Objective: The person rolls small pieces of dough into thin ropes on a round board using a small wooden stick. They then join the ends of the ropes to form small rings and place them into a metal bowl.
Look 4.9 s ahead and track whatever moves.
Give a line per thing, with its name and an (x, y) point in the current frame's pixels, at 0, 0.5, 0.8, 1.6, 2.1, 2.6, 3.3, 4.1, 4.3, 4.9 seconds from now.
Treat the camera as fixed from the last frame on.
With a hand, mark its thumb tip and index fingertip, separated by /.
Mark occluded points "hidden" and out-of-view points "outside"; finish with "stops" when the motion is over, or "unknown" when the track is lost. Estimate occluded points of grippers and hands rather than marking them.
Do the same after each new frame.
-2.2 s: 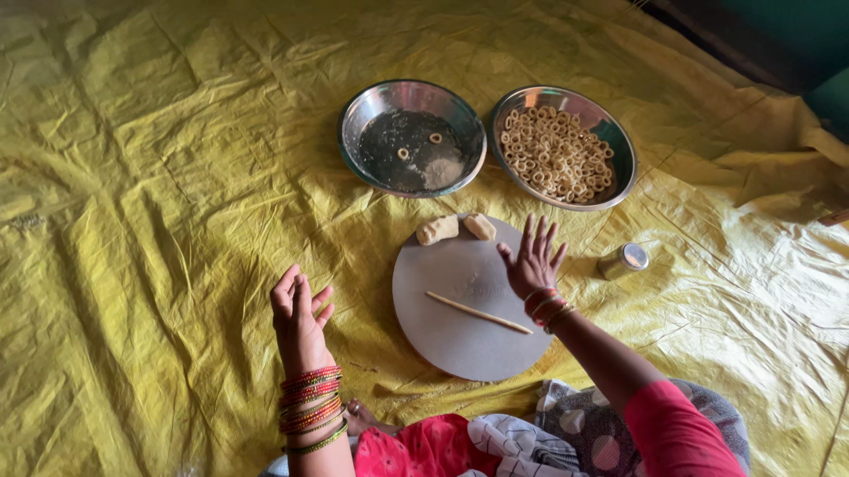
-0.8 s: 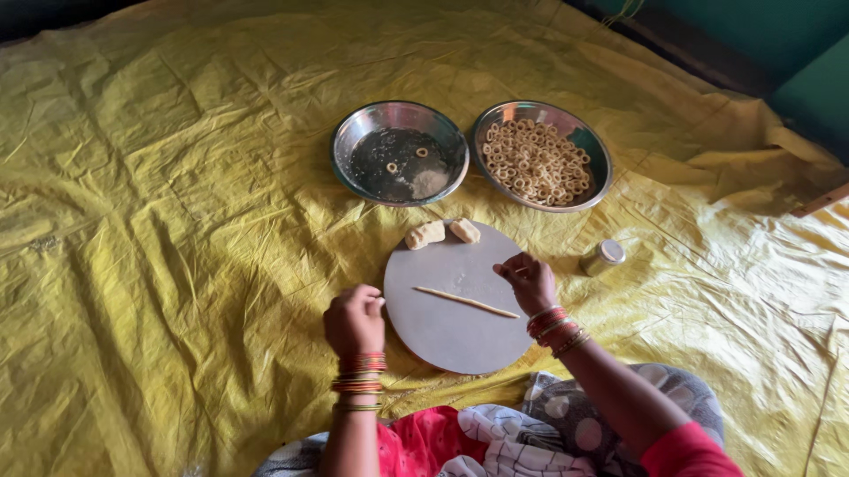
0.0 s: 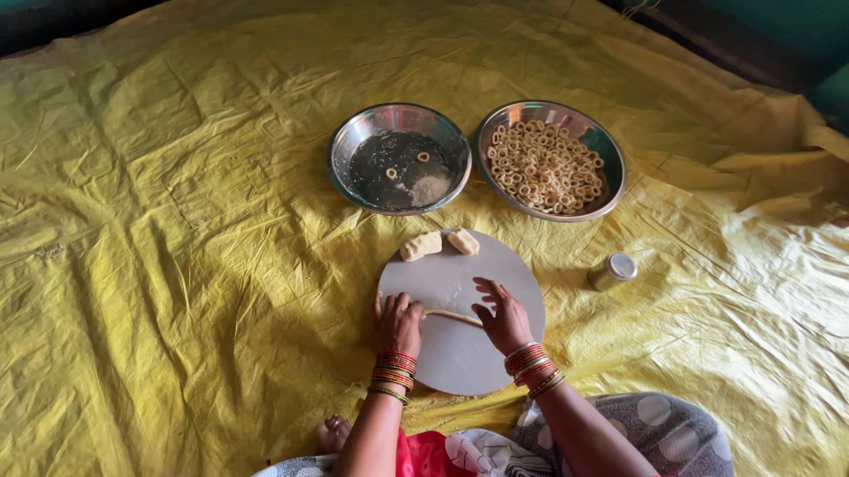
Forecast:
thin dough rope: (448, 315) (448, 314) (451, 304) (455, 310) (458, 308) (456, 309) (470, 297) (459, 299) stops
left hand: (419, 311)/(420, 314) (434, 308)/(435, 304) (432, 299)/(430, 289) (446, 298)/(437, 271) (444, 306)/(446, 276) (434, 309)/(442, 279) (432, 296)/(423, 273) (446, 305)/(434, 281) (443, 303)/(433, 281) (441, 304)/(441, 288)
right hand: (474, 307)/(475, 281) (455, 333)/(451, 311) (460, 317)/(453, 305) (460, 315)/(452, 311) (464, 308)/(453, 309) (463, 308)/(454, 308) (461, 302)/(459, 287) (464, 305)/(457, 291) (465, 301)/(457, 283) (459, 306)/(448, 303)

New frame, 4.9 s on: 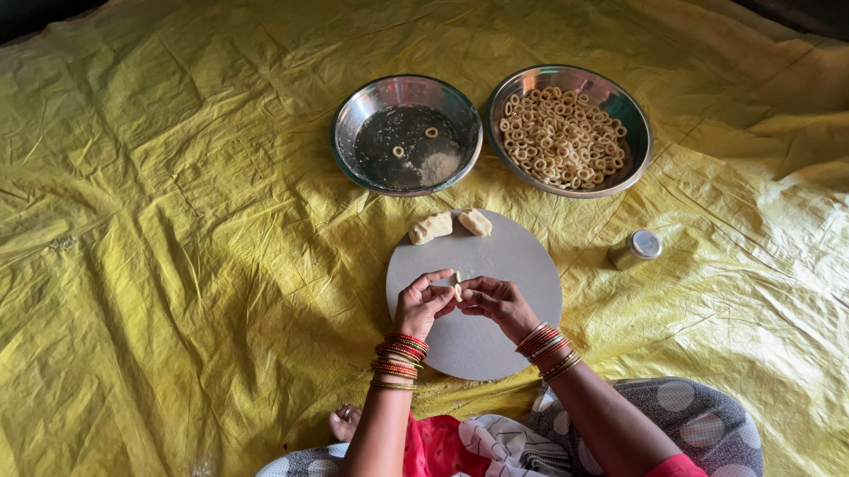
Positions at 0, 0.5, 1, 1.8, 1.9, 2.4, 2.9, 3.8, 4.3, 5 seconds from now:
thin dough rope: (459, 281) (459, 281) (459, 281) (459, 281) (459, 281) (489, 299) (490, 305) (472, 322) (457, 344) (469, 332)
small dough ring: (458, 293) (460, 291) (460, 296) (428, 193) (423, 179) stops
left hand: (451, 291)/(451, 273) (455, 293)/(451, 276) (458, 291)/(449, 274) (387, 284)/(377, 267) (347, 288)/(338, 267) (427, 365)/(414, 339) (458, 352)/(452, 342) (441, 338)/(451, 330) (436, 328)/(441, 323) (449, 344)/(449, 340)
right hand: (469, 293)/(458, 289) (471, 293)/(461, 288) (471, 298)/(463, 294) (492, 204)/(481, 193) (486, 249)/(477, 247) (502, 314)/(508, 293) (499, 304)/(498, 294) (481, 317)/(475, 311) (464, 348)/(456, 339) (473, 329)/(464, 321)

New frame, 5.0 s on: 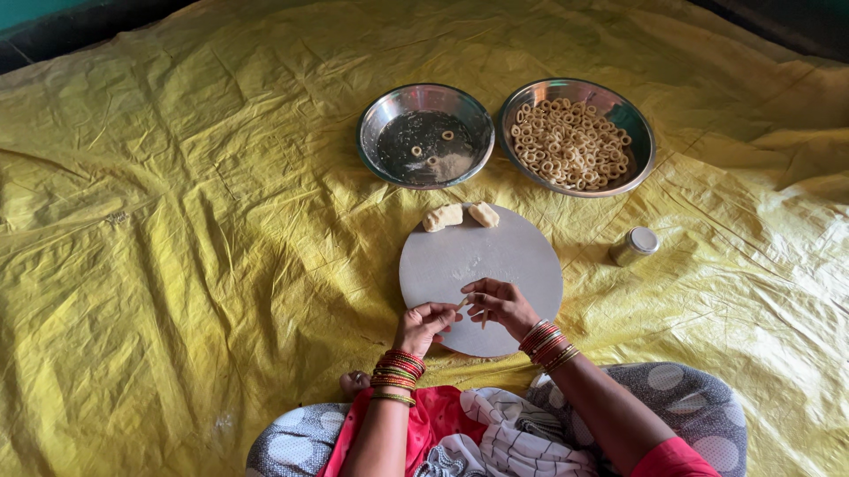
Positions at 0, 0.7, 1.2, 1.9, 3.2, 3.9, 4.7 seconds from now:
thin dough rope: (470, 298) (472, 296) (473, 294) (479, 282) (457, 303) stops
left hand: (451, 312)/(453, 310) (450, 310)/(447, 298) (441, 303)/(437, 295) (437, 294)/(437, 278) (449, 300)/(448, 289) (448, 295)/(449, 286) (449, 303)/(456, 289)
right hand: (473, 297)/(466, 291) (467, 304)/(463, 299) (470, 301)/(463, 297) (478, 282)/(475, 284) (460, 308)/(454, 309) stops

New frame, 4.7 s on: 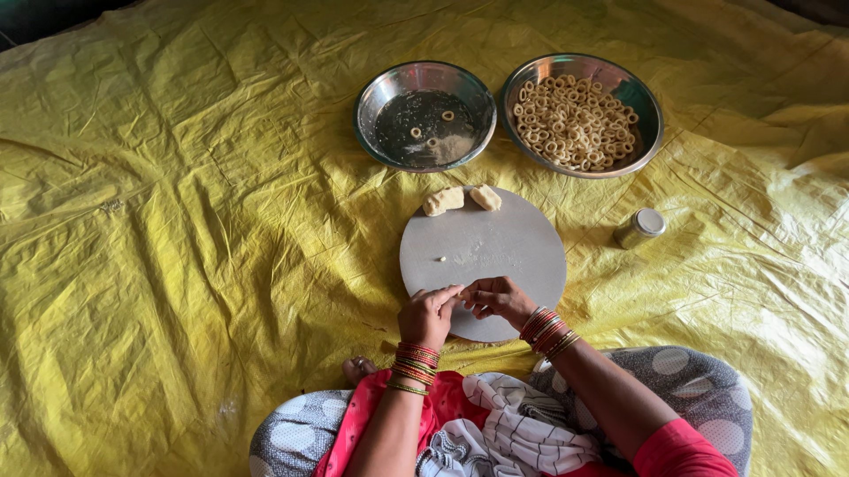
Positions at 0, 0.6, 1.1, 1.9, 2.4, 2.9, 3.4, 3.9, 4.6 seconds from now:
thin dough rope: (466, 297) (476, 293) (481, 281) (492, 277) stops
left hand: (451, 299)/(459, 284) (446, 300)/(448, 280) (456, 298)/(450, 282) (453, 297)/(452, 280) (451, 292)/(448, 279) stops
right hand: (469, 296)/(460, 301) (474, 292)/(467, 295) (487, 278)/(490, 274) (467, 295)/(456, 292) (466, 294)/(458, 294) (465, 294)/(459, 289) (466, 294)/(458, 288) (465, 304)/(451, 292) (464, 298)/(455, 288)

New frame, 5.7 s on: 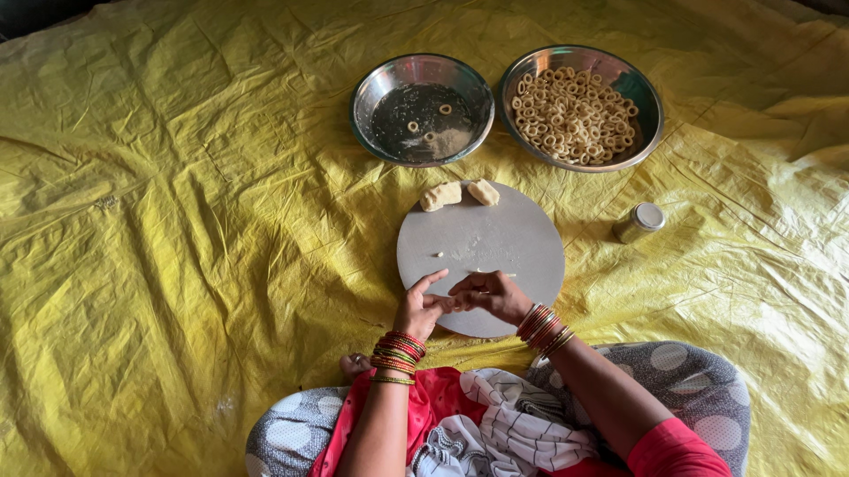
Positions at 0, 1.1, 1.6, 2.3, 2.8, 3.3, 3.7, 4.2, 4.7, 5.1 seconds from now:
small curled dough ring: (454, 302) (457, 294) (456, 292) (503, 247) (447, 263) (491, 262) (502, 262) (490, 251) (480, 243) (472, 236)
left hand: (455, 303)/(445, 271) (452, 294)/(439, 265) (447, 289)/(441, 270) (434, 292)/(429, 280) (424, 286)/(418, 272) (422, 284)/(416, 271) (425, 284)/(419, 272) (428, 282)/(423, 270) (426, 281)/(420, 269) (428, 277)/(419, 264)
right hand: (461, 299)/(453, 291) (463, 294)/(458, 293) (464, 294)/(459, 290) (503, 254)/(505, 247) (450, 267)/(446, 261) (487, 262)/(490, 253) (491, 264)/(491, 263) (480, 251)/(480, 247) (465, 226)/(464, 220) (469, 240)/(483, 193)

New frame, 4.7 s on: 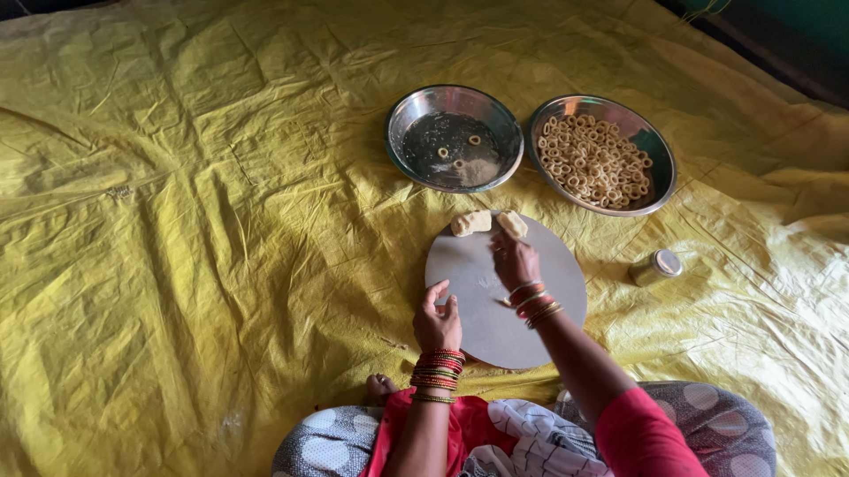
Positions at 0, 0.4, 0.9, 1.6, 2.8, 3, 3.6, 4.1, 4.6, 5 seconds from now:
thin dough rope: (508, 305) (508, 305) (511, 297) (515, 286) (503, 309) (506, 306) (514, 296) (513, 307) (507, 316) (500, 316)
left hand: (454, 297)/(447, 285) (457, 294)/(448, 280) (449, 291)/(434, 272) (450, 286)/(428, 271) (452, 288)/(429, 271) (454, 287)/(431, 271) (469, 304)/(461, 290) (465, 297)/(463, 290) (498, 326)/(499, 317) (487, 323)/(487, 307)
right hand: (492, 248)/(490, 241) (496, 261)/(515, 218) (465, 319)/(484, 271) (500, 242)/(534, 208) (488, 288)/(512, 244) (469, 338)/(486, 286) (513, 289)/(524, 279) (514, 308)/(511, 305) (521, 313)/(512, 311) (511, 324)/(508, 312)

